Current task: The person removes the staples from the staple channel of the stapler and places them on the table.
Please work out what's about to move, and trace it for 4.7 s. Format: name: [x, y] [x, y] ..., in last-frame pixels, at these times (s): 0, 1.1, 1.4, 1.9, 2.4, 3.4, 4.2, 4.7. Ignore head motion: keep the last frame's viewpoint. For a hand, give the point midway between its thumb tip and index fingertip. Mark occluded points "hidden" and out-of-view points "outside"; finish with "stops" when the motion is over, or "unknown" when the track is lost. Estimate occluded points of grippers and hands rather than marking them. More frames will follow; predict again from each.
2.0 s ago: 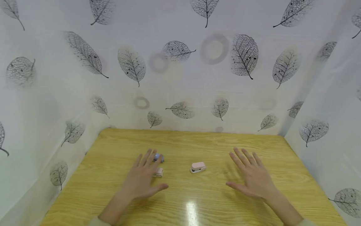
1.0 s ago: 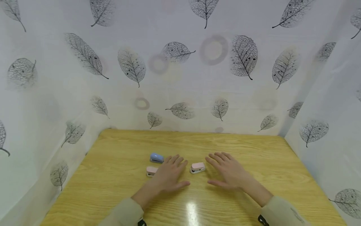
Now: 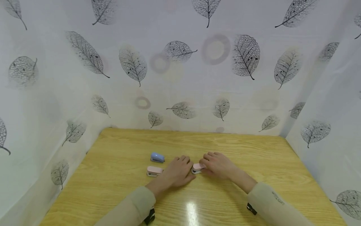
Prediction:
pink mini stapler: [198, 168] [218, 171] [221, 171] stops
left hand: [193, 172] [211, 173] [215, 173] [217, 173] stops
right hand: [202, 168] [220, 171] [224, 172] stops

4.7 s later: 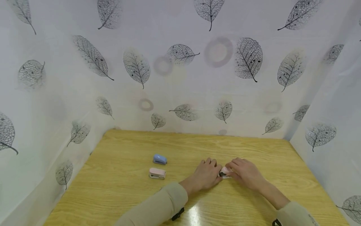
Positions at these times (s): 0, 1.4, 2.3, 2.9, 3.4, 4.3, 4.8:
right hand: [227, 172] [236, 166] [233, 160] [236, 160] [239, 160] [227, 171] [227, 172]

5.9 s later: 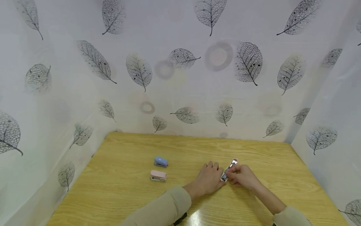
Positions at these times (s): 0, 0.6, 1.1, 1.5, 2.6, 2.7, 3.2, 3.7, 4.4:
strip of metal staples: [227, 174] [230, 173] [237, 179] [235, 187] [233, 190] stops
left hand: [222, 179] [222, 179] [223, 179] [223, 179] [219, 180] [216, 180] [189, 181] [165, 174] [153, 175]
right hand: [227, 176] [232, 174] [238, 180] [236, 187] [234, 184] [233, 183] [214, 178] [189, 177] [167, 176]

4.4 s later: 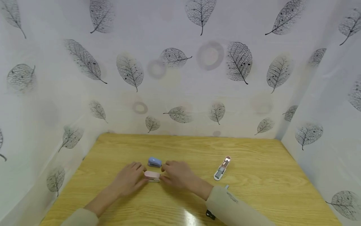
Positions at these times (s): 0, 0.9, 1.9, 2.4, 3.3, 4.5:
pink mini stapler: [152, 176] [160, 178] [177, 179] [184, 177] [191, 174] [191, 174]
left hand: [147, 176] [156, 180] [173, 181] [181, 180] [188, 177] [188, 179]
right hand: [161, 176] [167, 178] [184, 178] [190, 175] [196, 171] [190, 176]

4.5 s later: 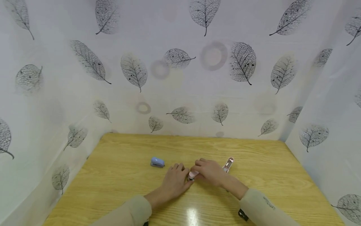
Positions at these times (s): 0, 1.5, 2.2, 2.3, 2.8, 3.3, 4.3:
pink mini stapler: [193, 175] [196, 173] [198, 171] [199, 170] [201, 167] stops
right hand: [193, 176] [199, 168] [204, 165] [204, 165] [206, 161] [207, 160] [203, 168]

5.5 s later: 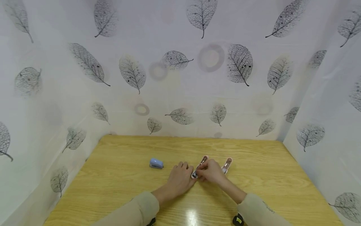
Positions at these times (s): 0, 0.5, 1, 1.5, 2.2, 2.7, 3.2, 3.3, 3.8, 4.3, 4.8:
strip of metal staples: hidden [197, 172] [200, 169] [203, 179] [201, 186] [200, 187] [200, 187] [200, 187] hidden hidden hidden
left hand: [194, 176] [194, 176] [194, 177] [194, 176] [194, 177] [194, 177] [183, 174] [179, 172] [158, 162] [153, 163] [153, 164]
right hand: [196, 173] [197, 173] [201, 171] [204, 177] [201, 186] [202, 186] [197, 177] [193, 175] [174, 168] [165, 165] [162, 166]

